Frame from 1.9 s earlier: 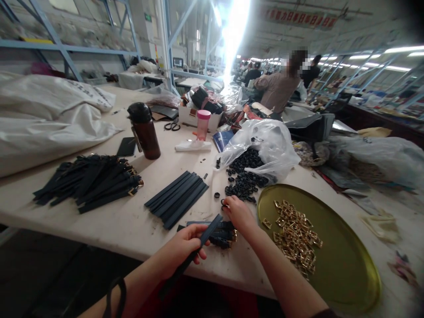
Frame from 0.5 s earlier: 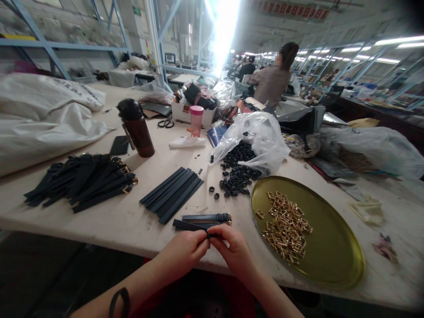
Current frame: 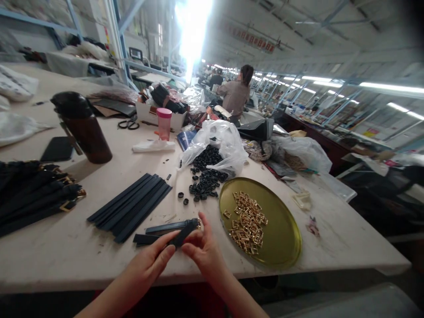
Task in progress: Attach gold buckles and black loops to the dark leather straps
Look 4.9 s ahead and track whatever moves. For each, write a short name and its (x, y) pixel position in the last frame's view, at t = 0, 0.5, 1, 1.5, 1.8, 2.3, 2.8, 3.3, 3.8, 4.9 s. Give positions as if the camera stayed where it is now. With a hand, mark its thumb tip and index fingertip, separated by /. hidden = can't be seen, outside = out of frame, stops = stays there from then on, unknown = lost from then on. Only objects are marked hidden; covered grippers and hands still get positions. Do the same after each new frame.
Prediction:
dark leather strap: (180, 238) (180, 242) (179, 247) (173, 241) (170, 248) (180, 242) (181, 243) (179, 251) (181, 250) (175, 231)
gold buckle: (227, 214) (226, 212) (225, 209) (184, 245) (186, 231) (175, 243) (175, 247) (173, 255) (174, 253) hidden
left hand: (176, 247)/(180, 235) (178, 250)/(178, 256) (179, 253)/(180, 258) (177, 244)/(180, 250) (171, 251)/(173, 261) (178, 248)/(176, 261) (181, 251)/(178, 261) (181, 261)/(172, 274) (181, 259)/(184, 247) (176, 232)/(175, 240)
right hand: (186, 242)/(199, 212) (226, 212)/(227, 216) (228, 206)/(227, 211) (185, 233)/(183, 242) (189, 229)/(192, 231) (181, 241)/(178, 245) (185, 240)/(182, 249) (178, 253)/(180, 250) (180, 259)/(173, 256) (182, 227)/(180, 228)

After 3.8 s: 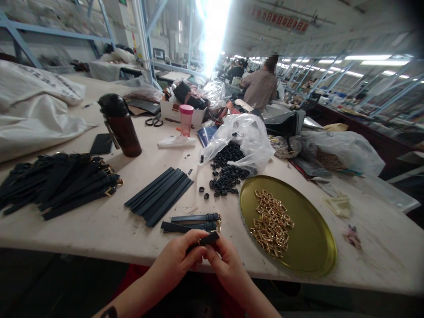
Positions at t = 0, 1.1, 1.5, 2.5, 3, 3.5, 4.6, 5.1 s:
dark leather strap: (205, 240) (199, 221) (196, 229) (201, 232) (203, 237) (196, 249) (197, 251) (195, 260)
gold buckle: (199, 242) hidden hidden (196, 237) (197, 240) (196, 242) (210, 238) hidden
small black loop: hidden (208, 220) (204, 225) (199, 233) hidden hidden hidden hidden
left hand: (205, 248)/(207, 238) (200, 223)/(198, 230) (201, 232)/(198, 239) (198, 240)/(202, 241) (198, 240)/(203, 234) (197, 245)/(196, 234) (197, 247)/(196, 252) (200, 255)/(197, 259)
right hand: (204, 248)/(197, 244) (206, 218)/(204, 219) (208, 220)/(200, 220) (203, 234)/(204, 234) (214, 229)/(203, 237) (197, 245)/(196, 243) (201, 242)/(205, 235) (197, 252)/(202, 253)

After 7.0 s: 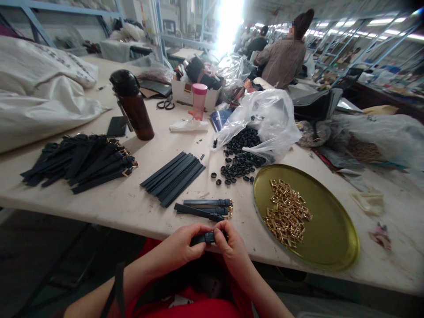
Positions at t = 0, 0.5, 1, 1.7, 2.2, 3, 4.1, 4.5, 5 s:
dark leather strap: (200, 239) (203, 246) (208, 248) (208, 242) (208, 225) (189, 200) stops
dark leather strap: hidden hidden hidden hidden hidden (172, 180) (185, 208) (209, 195) (209, 208)
gold buckle: hidden hidden hidden (220, 240) (226, 224) hidden (230, 206) stops
small black loop: (210, 238) (210, 245) (208, 247) (216, 241) (221, 224) hidden (225, 206) stops
small black loop: hidden hidden hidden hidden hidden (227, 182) (225, 178) (218, 191) (213, 205)
left hand: (203, 247)/(217, 235) (206, 253)/(215, 250) (207, 252)/(212, 254) (208, 244)/(212, 238) (199, 218)/(200, 217) (188, 182)/(184, 179) (202, 195)/(197, 201) (209, 198)/(208, 207) (210, 213)/(214, 214)
right hand: (216, 229)/(215, 235) (215, 240)/(214, 245) (213, 242)/(209, 241) (221, 239)/(213, 233) (226, 221)/(222, 214) (204, 210)/(202, 200) (226, 176)/(226, 179) (221, 187)/(217, 187) (217, 202)/(219, 190)

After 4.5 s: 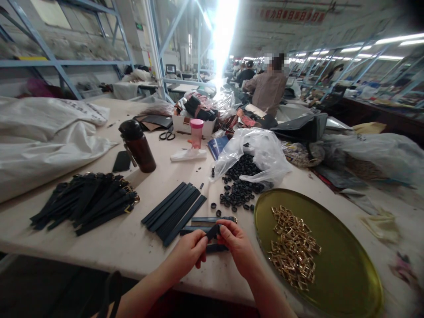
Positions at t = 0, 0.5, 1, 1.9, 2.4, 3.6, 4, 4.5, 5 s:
dark leather strap: (209, 235) (209, 250) (204, 240) (212, 253) (212, 240) (208, 250) (212, 254) (213, 254) (215, 249)
gold buckle: hidden hidden hidden (274, 228) (232, 237) (217, 255) (225, 239) (216, 248) (212, 250)
small black loop: (218, 229) (214, 246) hidden hidden hidden hidden hidden hidden hidden
left hand: (209, 238)/(209, 248) (211, 257)/(215, 257) (210, 240)/(211, 249) (219, 261)/(214, 265) (224, 242)/(223, 247) (217, 255)/(217, 257) (215, 258)/(213, 269) (218, 259)/(217, 268) (217, 256)/(214, 266)
right hand: (220, 226)/(217, 224) (217, 243)/(219, 228) (265, 228)/(263, 225) (278, 228)/(278, 230) (235, 238)/(236, 245) (219, 248)/(217, 260) (228, 240)/(228, 241) (218, 248)/(220, 248) (218, 249)/(217, 251)

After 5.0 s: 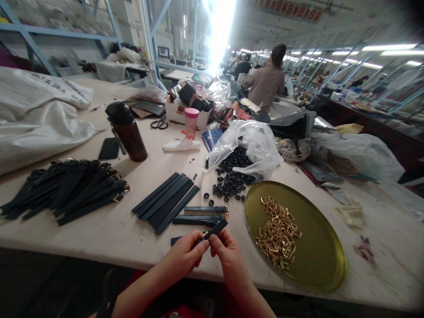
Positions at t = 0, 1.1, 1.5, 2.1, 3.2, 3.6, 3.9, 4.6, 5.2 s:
dark leather strap: (208, 235) (210, 239) (210, 240) (210, 241) (209, 242) (209, 242) (209, 246) (208, 239) (207, 240)
gold buckle: (205, 236) (205, 244) (205, 245) (205, 246) (205, 247) (206, 248) (207, 247) (203, 245) (202, 243)
left hand: (210, 241)/(207, 251) (209, 248)/(208, 257) (209, 250)/(208, 260) (209, 250)/(207, 259) (209, 249)/(207, 259) (210, 248)/(209, 259) (209, 257)/(210, 262) (208, 249)/(206, 257) (208, 248)/(206, 257)
right hand: (211, 235)/(210, 237) (211, 240)/(209, 243) (210, 241)/(208, 243) (211, 243)/(207, 240) (214, 238)/(211, 248) (214, 239)/(210, 246) (216, 237)/(214, 246) (207, 245)/(207, 243) (212, 241)/(210, 242)

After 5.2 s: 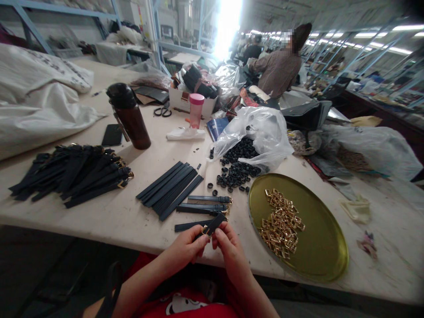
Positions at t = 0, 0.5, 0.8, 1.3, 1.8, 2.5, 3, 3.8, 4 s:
dark leather strap: (210, 228) (211, 228) (211, 228) (211, 230) (210, 231) (209, 232) (211, 232) (213, 233) (215, 237)
gold buckle: (205, 231) (207, 234) (208, 235) (208, 236) (206, 237) (205, 237) (207, 239) (209, 240) (211, 239)
right hand: (215, 229)/(213, 230) (215, 229)/(215, 237) (214, 230)/(215, 237) (214, 230)/(213, 238) (213, 234)/(213, 240) (209, 237)/(209, 241) (212, 237)/(211, 238) (217, 234)/(213, 240) (218, 239)/(217, 245)

